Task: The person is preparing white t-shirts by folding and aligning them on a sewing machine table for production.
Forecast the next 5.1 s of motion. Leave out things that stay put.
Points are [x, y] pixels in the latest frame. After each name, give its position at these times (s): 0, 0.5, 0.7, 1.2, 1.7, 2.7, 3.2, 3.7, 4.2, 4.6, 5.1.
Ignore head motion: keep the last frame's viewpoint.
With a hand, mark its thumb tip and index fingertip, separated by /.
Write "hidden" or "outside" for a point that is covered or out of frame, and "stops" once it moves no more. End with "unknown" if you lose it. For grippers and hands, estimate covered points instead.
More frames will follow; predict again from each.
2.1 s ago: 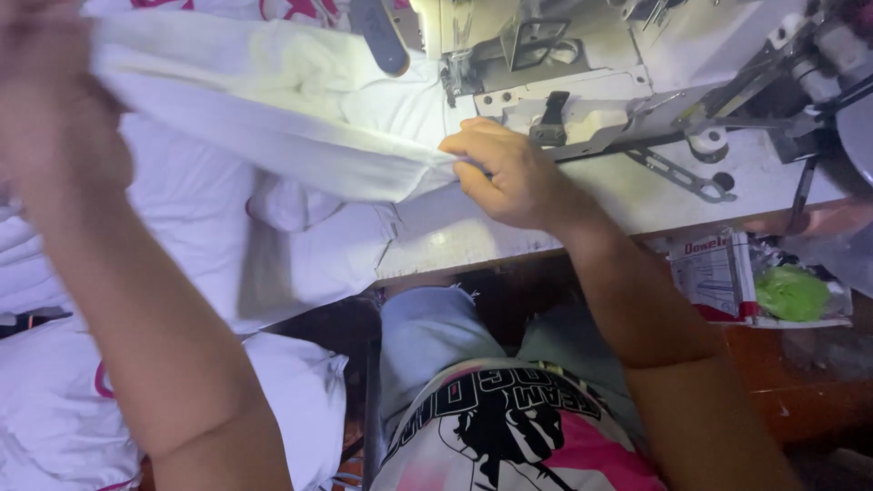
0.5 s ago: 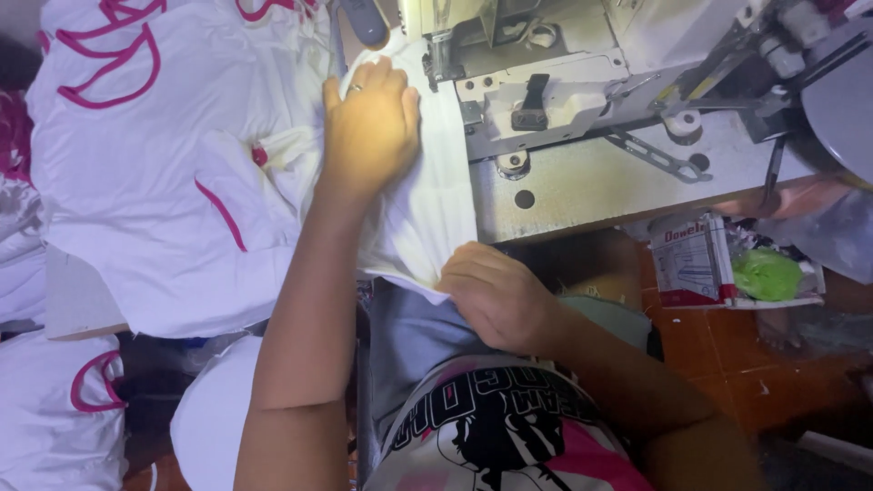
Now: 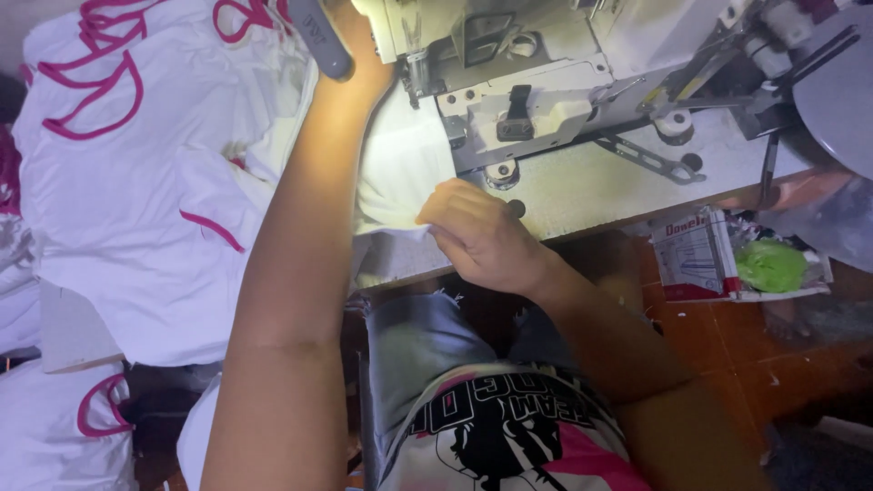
white t-shirt with pink trim: [368, 164] [374, 145] [367, 143] [296, 156] [291, 152] [290, 153] [293, 150] [306, 173] [304, 205] [305, 209] [309, 219]
black thread snips: [651, 160] [651, 160] [651, 160] [651, 160] [651, 160] [651, 160] [651, 160] [620, 147] [522, 187] [437, 177] [593, 176]
left hand: [378, 22]/[383, 37] [352, 8]/[343, 9] outside [442, 124]/[387, 94] [443, 118]/[386, 68] [438, 115]/[379, 63] [416, 110]/[380, 66] [282, 57]/[276, 53] [365, 241]/[373, 225] [376, 244]/[390, 238] [399, 254]/[410, 247]
right hand: [435, 220]/[424, 226] [438, 193]/[423, 197] [450, 199]/[421, 192] unknown

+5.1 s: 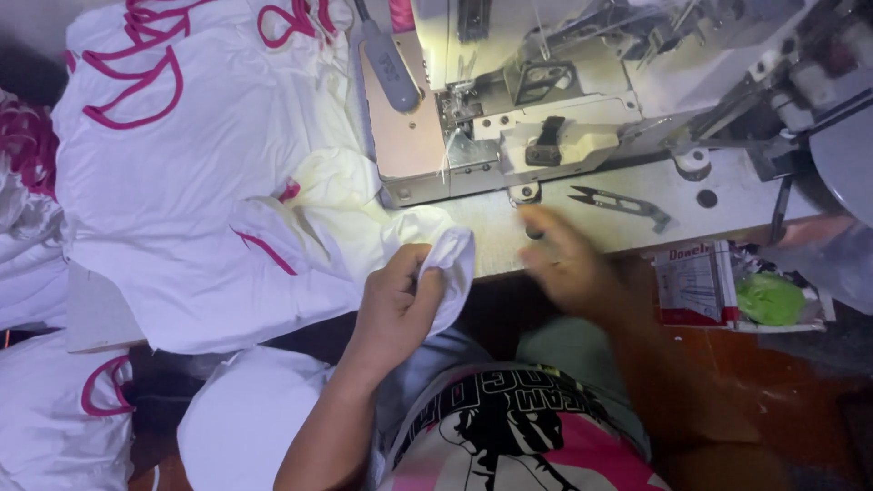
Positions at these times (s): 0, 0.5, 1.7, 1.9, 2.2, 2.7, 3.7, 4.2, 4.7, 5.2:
white t-shirt with pink trim: [348, 232] [369, 282] outside outside [237, 454] stops
white t-shirt with pink trim: [170, 191] [170, 191] [170, 191] [170, 191] [170, 191] [233, 246] [314, 281] [371, 254] [406, 276] [404, 253]
left hand: [433, 273]/[444, 267] [511, 377]/[496, 346] unknown
right hand: [522, 247]/[520, 221] [525, 338]/[511, 346] [114, 434]/[81, 461] [208, 417]/[186, 439] [340, 408]/[318, 396] [391, 274]/[363, 265] [548, 329]/[536, 326] [555, 322]/[541, 301] [612, 300]/[576, 277] [556, 253]/[536, 237]

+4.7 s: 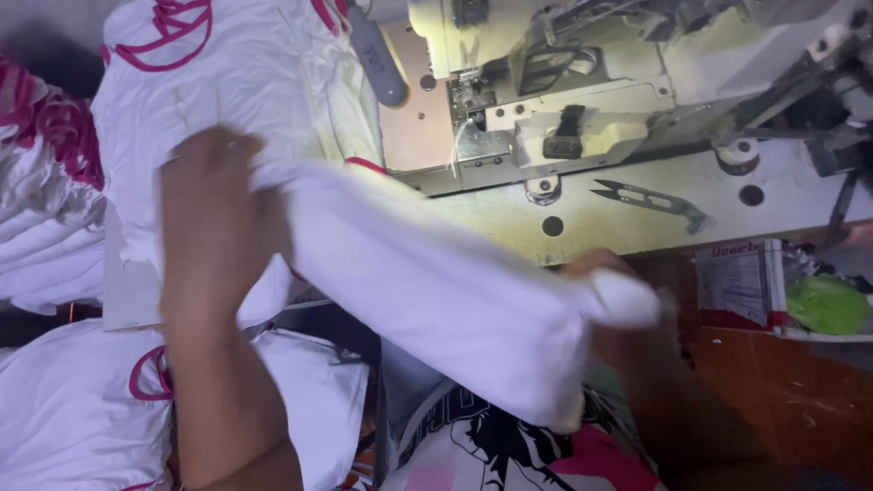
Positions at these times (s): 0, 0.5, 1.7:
white t-shirt with pink trim: [402, 273] [408, 248] [409, 245]
left hand: [272, 214]/[271, 167] [414, 101]/[407, 107] [531, 244]/[513, 231]
right hand: [611, 309]/[575, 281] [560, 253]/[540, 235] [544, 293]/[540, 290]

